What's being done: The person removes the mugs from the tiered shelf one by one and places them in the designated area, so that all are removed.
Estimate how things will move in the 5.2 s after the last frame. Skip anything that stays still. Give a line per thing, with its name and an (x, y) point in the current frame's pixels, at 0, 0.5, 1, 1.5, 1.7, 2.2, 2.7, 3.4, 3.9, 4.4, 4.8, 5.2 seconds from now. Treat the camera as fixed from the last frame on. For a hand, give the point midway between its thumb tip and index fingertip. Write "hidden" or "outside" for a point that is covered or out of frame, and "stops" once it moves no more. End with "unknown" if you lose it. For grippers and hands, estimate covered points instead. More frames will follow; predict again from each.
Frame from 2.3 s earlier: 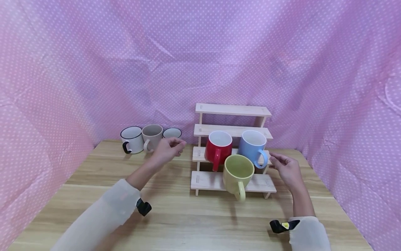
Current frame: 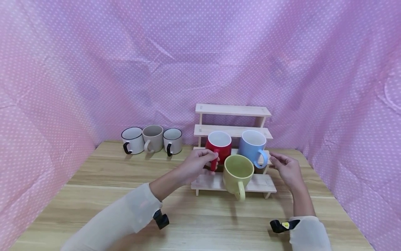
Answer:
red mug: (219, 147) (213, 149) (200, 147) (178, 144) (170, 144) (153, 148) (139, 153) (121, 160) (116, 161) stops
left hand: (217, 158) (202, 155) (187, 153) (163, 152) (155, 153) (138, 158) (123, 164) (105, 170) (101, 170) (102, 171) (102, 172) (101, 168)

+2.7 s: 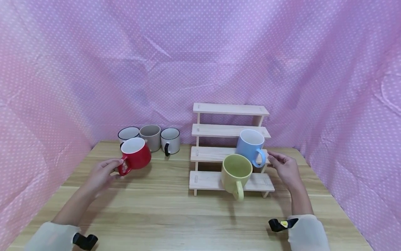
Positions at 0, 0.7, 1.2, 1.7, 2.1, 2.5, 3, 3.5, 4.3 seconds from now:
red mug: (136, 153) (117, 161) (112, 163) stops
left hand: (120, 164) (101, 171) (97, 171) (98, 172) (98, 173) (97, 169) (94, 152) (121, 142) (160, 139)

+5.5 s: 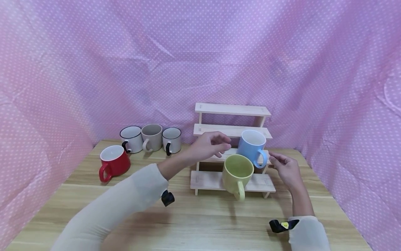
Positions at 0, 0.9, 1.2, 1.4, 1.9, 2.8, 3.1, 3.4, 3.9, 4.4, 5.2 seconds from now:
light blue mug: (252, 146) (252, 146) (252, 146) (252, 146) (253, 144) (253, 144) (252, 144) (252, 143) (253, 142) (256, 141) (256, 128)
left hand: (230, 145) (263, 161) (263, 161) (263, 161) (263, 163) (267, 166) (268, 164) (269, 159) (271, 155) (269, 155) (258, 142)

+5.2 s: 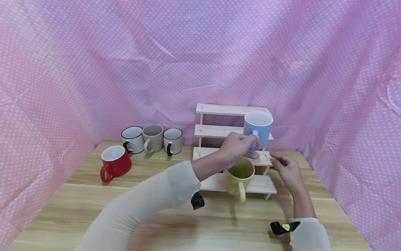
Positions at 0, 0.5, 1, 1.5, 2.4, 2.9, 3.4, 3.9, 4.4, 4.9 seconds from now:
light blue mug: (258, 129) (240, 125) (221, 124) (203, 126) (166, 133) (155, 141) (148, 151) (143, 160) (140, 160) (140, 160)
left hand: (259, 143) (238, 138) (217, 136) (197, 138) (157, 145) (145, 153) (138, 161) (134, 169) (127, 170) (128, 170)

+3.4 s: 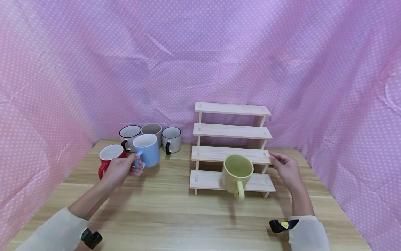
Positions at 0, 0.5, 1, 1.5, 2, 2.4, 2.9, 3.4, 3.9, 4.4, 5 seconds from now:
light blue mug: (147, 151) (142, 160) (138, 160) stops
left hand: (137, 160) (132, 168) (126, 169) (126, 169) (127, 170) (125, 163) (145, 156) (174, 160) (204, 175) (226, 194) (235, 202)

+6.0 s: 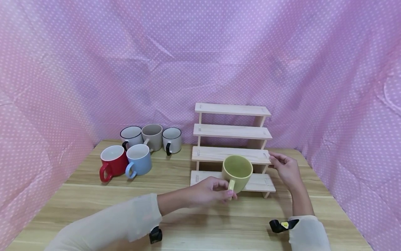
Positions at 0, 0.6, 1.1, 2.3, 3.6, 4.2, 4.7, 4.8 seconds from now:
yellow-green mug: (237, 174) (232, 173) (229, 171) (188, 162) (163, 158) stops
left hand: (233, 198) (220, 186) (211, 181) (167, 174) (154, 171) stops

